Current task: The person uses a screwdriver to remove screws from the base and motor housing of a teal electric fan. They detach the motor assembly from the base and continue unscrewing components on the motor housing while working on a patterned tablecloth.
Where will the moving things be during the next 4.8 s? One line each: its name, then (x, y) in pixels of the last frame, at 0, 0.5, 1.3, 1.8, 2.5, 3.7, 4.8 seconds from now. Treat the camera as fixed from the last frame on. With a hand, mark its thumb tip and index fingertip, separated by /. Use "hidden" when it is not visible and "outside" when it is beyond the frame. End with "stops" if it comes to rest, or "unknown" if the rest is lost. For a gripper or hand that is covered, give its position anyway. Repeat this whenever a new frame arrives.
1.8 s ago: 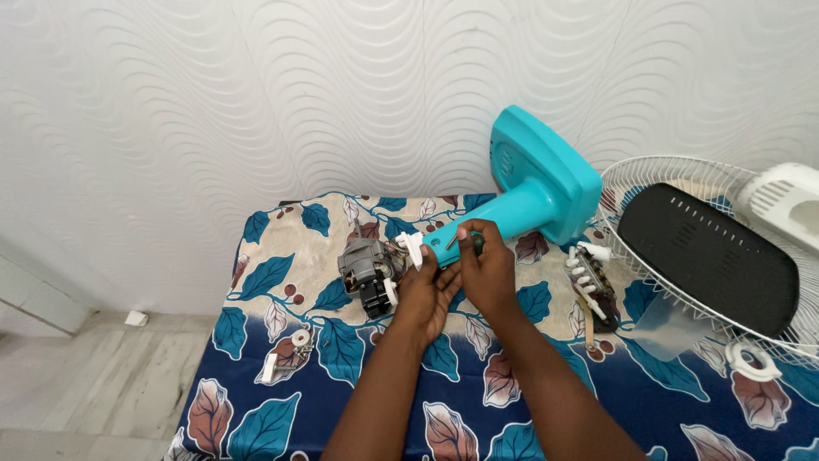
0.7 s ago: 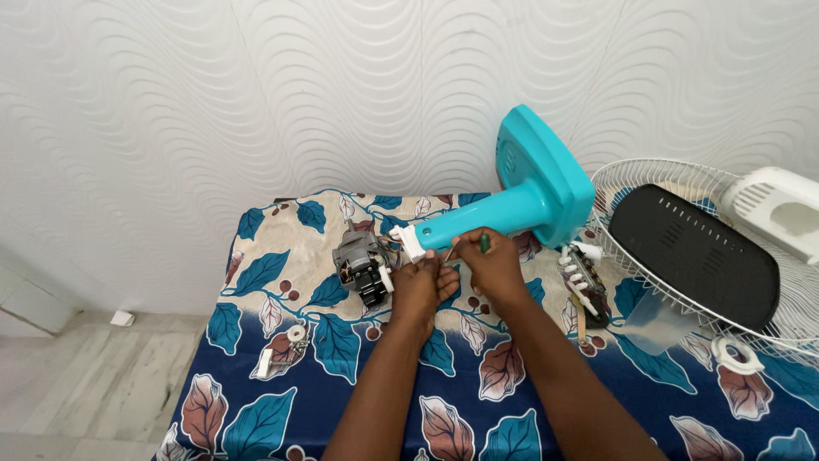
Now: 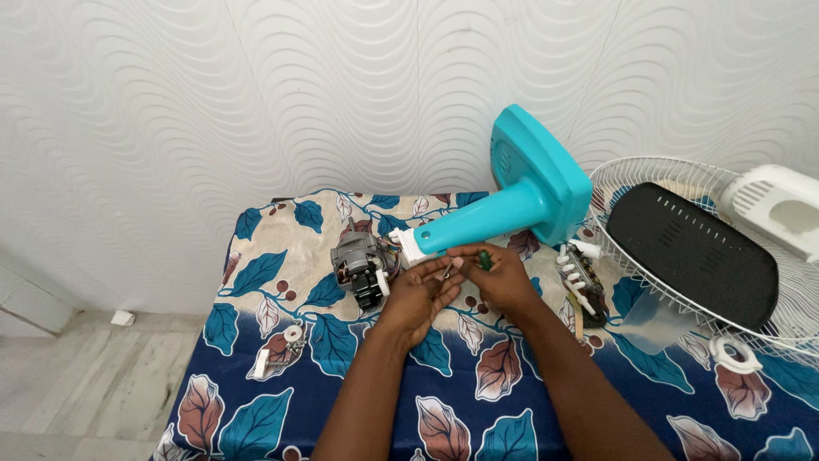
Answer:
left hand: (444, 282)/(452, 263) (444, 273)/(452, 265) (448, 272)/(454, 257) (447, 264)/(456, 259) stops
right hand: (459, 263)/(453, 256) (465, 272)/(462, 262) (470, 275)/(464, 271) (461, 276)/(460, 277) (461, 272)/(458, 273) (463, 267)/(466, 265) (465, 263)/(464, 258)

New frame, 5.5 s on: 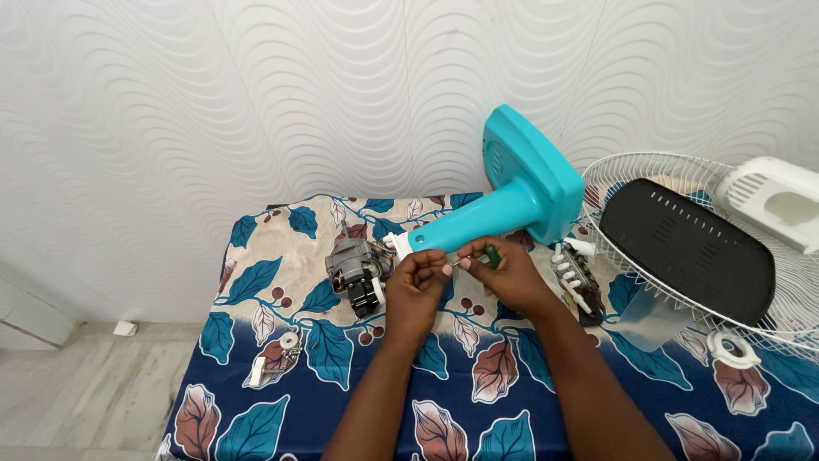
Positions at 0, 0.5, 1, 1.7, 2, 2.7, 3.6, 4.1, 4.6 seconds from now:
long metal bolt: (454, 262) (455, 264) (453, 263) (450, 263) (452, 263) (450, 261) (448, 259) (441, 265) (434, 270)

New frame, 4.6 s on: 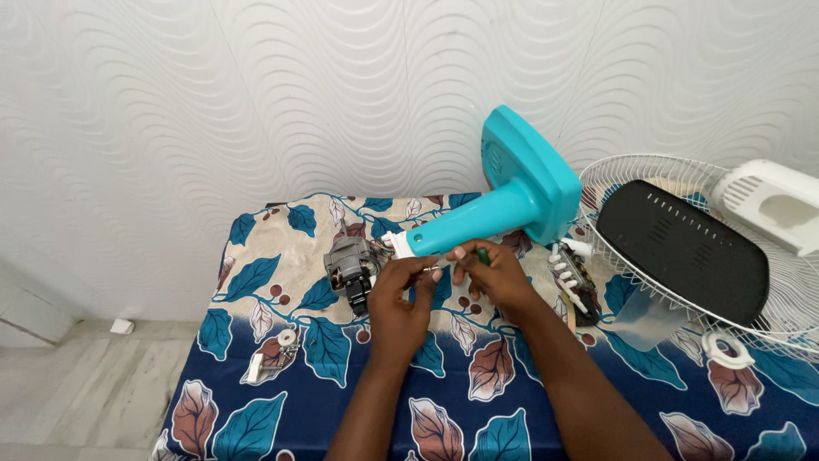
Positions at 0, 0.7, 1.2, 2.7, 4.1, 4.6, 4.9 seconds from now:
teal fan base: (511, 200) (511, 200) (511, 200) (526, 189) (515, 193) (502, 200) (501, 200)
green-handled screwdriver: (482, 256) (483, 256) (492, 251) (509, 264) (501, 281) stops
left hand: (436, 275)/(432, 260) (307, 315)/(298, 312) (315, 305)/(303, 298) (371, 262)/(351, 231) (357, 247)/(323, 226) (365, 249)/(331, 227) (334, 235)/(323, 226)
right hand: (458, 252)/(450, 263) (456, 252)/(452, 263) (465, 246)/(467, 260) (494, 214)/(492, 224) (489, 227)/(495, 222) (480, 233)/(484, 237) (479, 235)/(483, 235)

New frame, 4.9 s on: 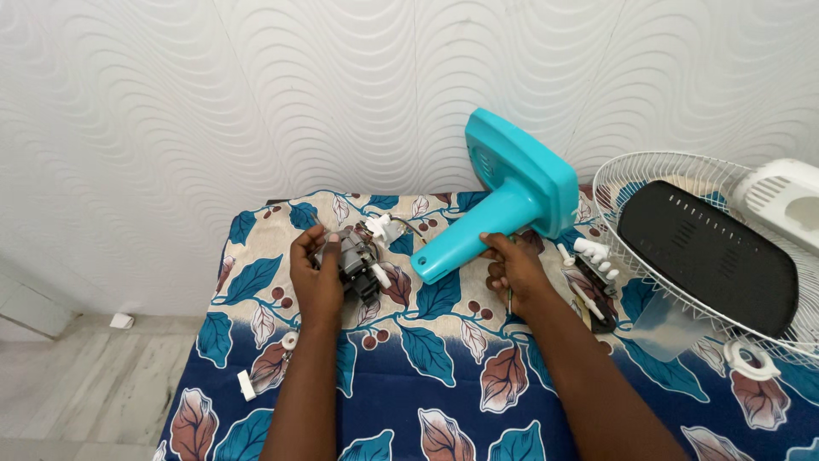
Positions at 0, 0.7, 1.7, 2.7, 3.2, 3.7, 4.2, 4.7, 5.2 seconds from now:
grey fan motor assembly: (354, 262) (354, 258) (357, 262) (359, 262) (374, 262) (374, 260) (377, 259) (369, 260) (370, 262)
green-handled screwdriver: (509, 287) hidden (432, 279) (424, 283) (423, 289) (421, 284) (420, 281) (424, 282) (428, 292)
left hand: (334, 238)/(322, 228) (353, 244)/(332, 230) (328, 239)/(338, 228) (324, 230)/(333, 223) (347, 231)/(354, 221) (347, 235)/(362, 224) (380, 234)/(364, 228) (342, 227)/(342, 233) (349, 228)/(345, 241)
right hand: (485, 238)/(490, 237) (522, 225)/(508, 242) (441, 254)/(433, 275) (420, 280)/(421, 288) (414, 299)/(409, 294) (418, 292)/(413, 296) (418, 287)/(409, 291) (417, 293)/(419, 289) (430, 300)/(425, 297)

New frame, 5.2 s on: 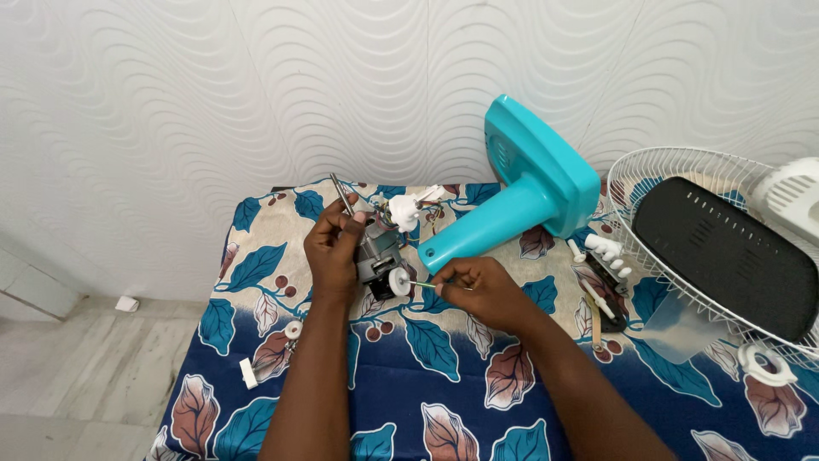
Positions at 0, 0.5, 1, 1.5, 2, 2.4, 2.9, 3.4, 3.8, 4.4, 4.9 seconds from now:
grey fan motor assembly: (380, 254) (385, 252) (388, 253) (389, 254) (389, 254) (391, 255) (391, 256) (385, 253) (385, 249) (370, 242) (368, 241)
green-handled screwdriver: (438, 286) (440, 284) (437, 287) (435, 290) (434, 290) (435, 288) (449, 285) (443, 281) (434, 283) (435, 279) (425, 274)
left hand: (360, 218)/(356, 231) (375, 220)/(364, 232) (385, 224)/(373, 229) (391, 228)/(375, 230) (390, 228)/(374, 229) (390, 227)/(376, 229) (392, 229)/(378, 230) (369, 217)/(361, 220) (376, 218)/(362, 223) (372, 227)/(336, 222) (373, 235)/(333, 225)
right hand: (440, 294)/(435, 291) (440, 291)/(437, 291) (441, 288)/(437, 295) (441, 286)/(442, 305) (439, 287)/(442, 306) (441, 285)/(445, 303) (441, 294)/(436, 281) (430, 286)/(434, 280) (419, 288)/(419, 278) (428, 286)/(428, 273) (421, 276)/(422, 268)

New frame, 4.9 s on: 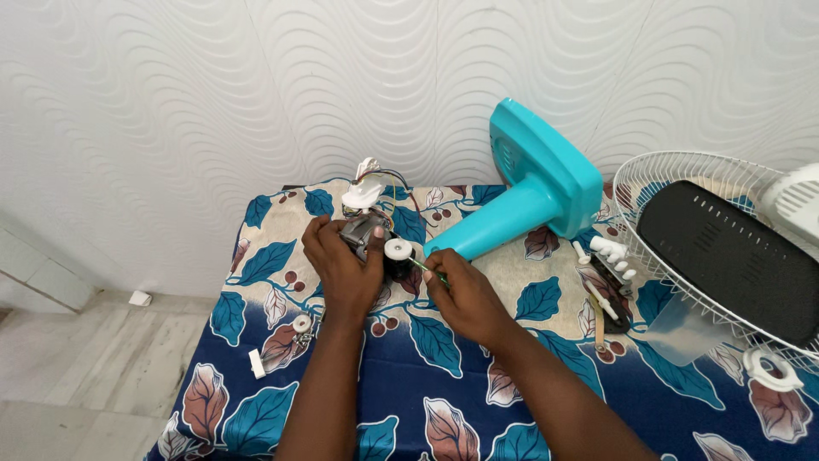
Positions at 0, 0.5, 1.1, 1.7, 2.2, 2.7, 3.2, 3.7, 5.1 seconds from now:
grey fan motor assembly: (375, 238) (379, 244) (381, 246) (380, 251) (379, 251) (379, 254) (378, 254) (378, 255) (373, 258)
green-handled screwdriver: (430, 271) (434, 272) (444, 270) (440, 251) (441, 246) (443, 244) (429, 232) (426, 233) (417, 243)
left hand: (381, 232)/(341, 221) (407, 268)/(395, 237) (410, 274)/(394, 242) (407, 277)/(397, 247) (406, 280)/(400, 247) (409, 277)/(385, 238) (404, 280)/(382, 237) (396, 285)/(383, 239) (417, 288)/(387, 246)
right hand: (426, 273)/(428, 266) (423, 276)/(427, 266) (431, 276)/(437, 265) (430, 257)/(427, 247) (430, 254)/(427, 245) (435, 247)/(431, 238) (426, 238)/(436, 221) (422, 235)/(437, 214) (412, 247)/(425, 230)

